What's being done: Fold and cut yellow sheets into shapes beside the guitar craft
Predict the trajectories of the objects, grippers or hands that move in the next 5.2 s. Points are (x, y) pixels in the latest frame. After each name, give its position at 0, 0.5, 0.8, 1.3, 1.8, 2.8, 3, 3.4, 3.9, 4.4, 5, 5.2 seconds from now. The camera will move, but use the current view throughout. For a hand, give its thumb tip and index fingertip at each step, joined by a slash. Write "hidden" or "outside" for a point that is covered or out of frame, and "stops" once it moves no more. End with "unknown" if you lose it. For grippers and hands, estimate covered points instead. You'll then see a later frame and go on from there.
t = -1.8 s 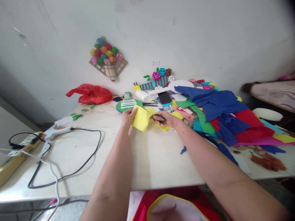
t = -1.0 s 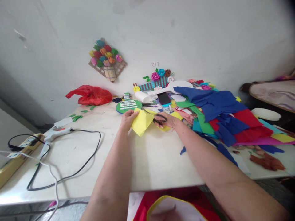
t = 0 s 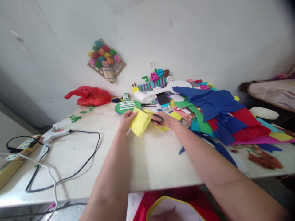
left hand: (137, 112)/(135, 114) (137, 113)/(135, 114) (139, 114)/(138, 113) (138, 114)/(137, 113) (140, 114)/(139, 114) (140, 115)/(140, 116) (142, 115)/(141, 116) stops
right hand: (152, 119)/(157, 121) (151, 118)/(155, 122) stops

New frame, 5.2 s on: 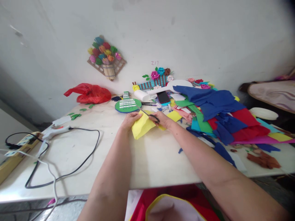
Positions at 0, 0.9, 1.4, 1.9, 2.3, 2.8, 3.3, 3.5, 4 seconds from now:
yellow sheet: (143, 125) (143, 121) (146, 125) (148, 119) (146, 115) (144, 115) stops
black-handled scissors: (151, 117) (161, 112) (169, 114) stops
left hand: (143, 115)/(142, 116) (141, 112)/(140, 112) (146, 114)/(143, 113) (141, 109)/(144, 110) (144, 110)/(143, 112) (139, 109)/(138, 113) (138, 109)/(135, 115) (138, 109)/(135, 115) (135, 108)/(134, 115)
right hand: (148, 118)/(153, 122) (161, 117)/(165, 114) (148, 111)/(151, 117) (151, 110)/(157, 114) (152, 109)/(153, 113) (146, 117)/(147, 117) (146, 118)/(146, 118) (145, 121)/(147, 119) (146, 121)/(150, 120)

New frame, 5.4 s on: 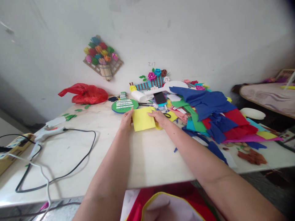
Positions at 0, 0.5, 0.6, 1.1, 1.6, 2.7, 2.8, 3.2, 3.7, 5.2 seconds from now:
yellow sheet: (143, 119) (145, 120) (145, 122) (145, 127) (144, 126) (146, 128) (146, 128) (146, 129) (147, 129) (146, 121)
left hand: (135, 109)/(135, 114) (135, 110)/(138, 113) (134, 110)/(138, 113) (141, 119)/(142, 118) (139, 117)/(139, 115) (142, 120)/(143, 113) (143, 120)/(144, 113) (143, 117)/(142, 121) (144, 119)/(142, 122) (141, 113)/(140, 117)
right hand: (146, 114)/(149, 116) (147, 113)/(149, 116) (146, 114)/(150, 117) (145, 119)/(149, 120) (147, 119)/(144, 116) (145, 117)/(147, 119) (145, 119)/(147, 120) (144, 120)/(147, 121) (145, 119)/(149, 121) (143, 120)/(145, 115)

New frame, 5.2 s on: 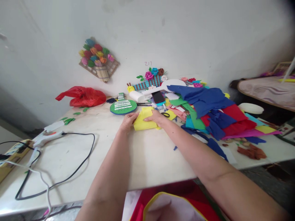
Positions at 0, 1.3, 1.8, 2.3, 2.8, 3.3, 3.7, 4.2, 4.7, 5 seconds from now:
yellow sheet: (144, 121) (143, 123) (144, 123) (145, 122) (145, 120) (139, 112) (145, 112) (145, 115) (145, 118) (146, 117)
left hand: (139, 114)/(138, 118) (139, 113)/(137, 116) (141, 113)/(139, 118) (143, 112)/(140, 116) (140, 110)/(138, 115) (129, 107)/(130, 112) (134, 107)/(135, 112) (137, 107)/(138, 112) (140, 110)/(137, 117) (139, 110)/(137, 116)
right hand: (142, 120)/(144, 115) (147, 116)/(141, 114) (148, 118)/(141, 117) (144, 114)/(150, 118) (144, 113)/(148, 116) (145, 108)/(145, 112) (141, 113)/(141, 110) (143, 117)/(144, 113) (144, 112)/(146, 113) (145, 111)/(146, 112)

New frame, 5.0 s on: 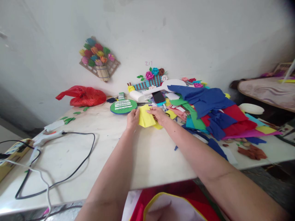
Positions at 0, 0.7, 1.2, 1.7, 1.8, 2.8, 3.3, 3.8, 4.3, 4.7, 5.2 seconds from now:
left hand: (139, 110)/(138, 116) (139, 111)/(138, 116) (138, 110)/(138, 115) (138, 110)/(138, 115) (138, 110)/(138, 115) (142, 111)/(141, 114) (142, 111)/(140, 115) (140, 110)/(139, 114) (139, 108)/(138, 111) (144, 111)/(140, 110) (141, 111)/(140, 113)

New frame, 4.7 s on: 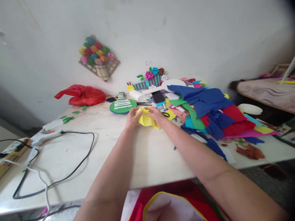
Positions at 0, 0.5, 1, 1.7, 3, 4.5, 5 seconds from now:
left hand: (143, 111)/(140, 109) (141, 110)/(139, 113) (142, 113)/(141, 112) (142, 118)/(142, 112) (137, 109)/(136, 114) unknown
right hand: (146, 114)/(144, 109) (148, 108)/(148, 111) (148, 109)/(149, 111) (147, 108)/(148, 112) (147, 109)/(150, 115) (142, 111)/(150, 117) (149, 106)/(155, 113)

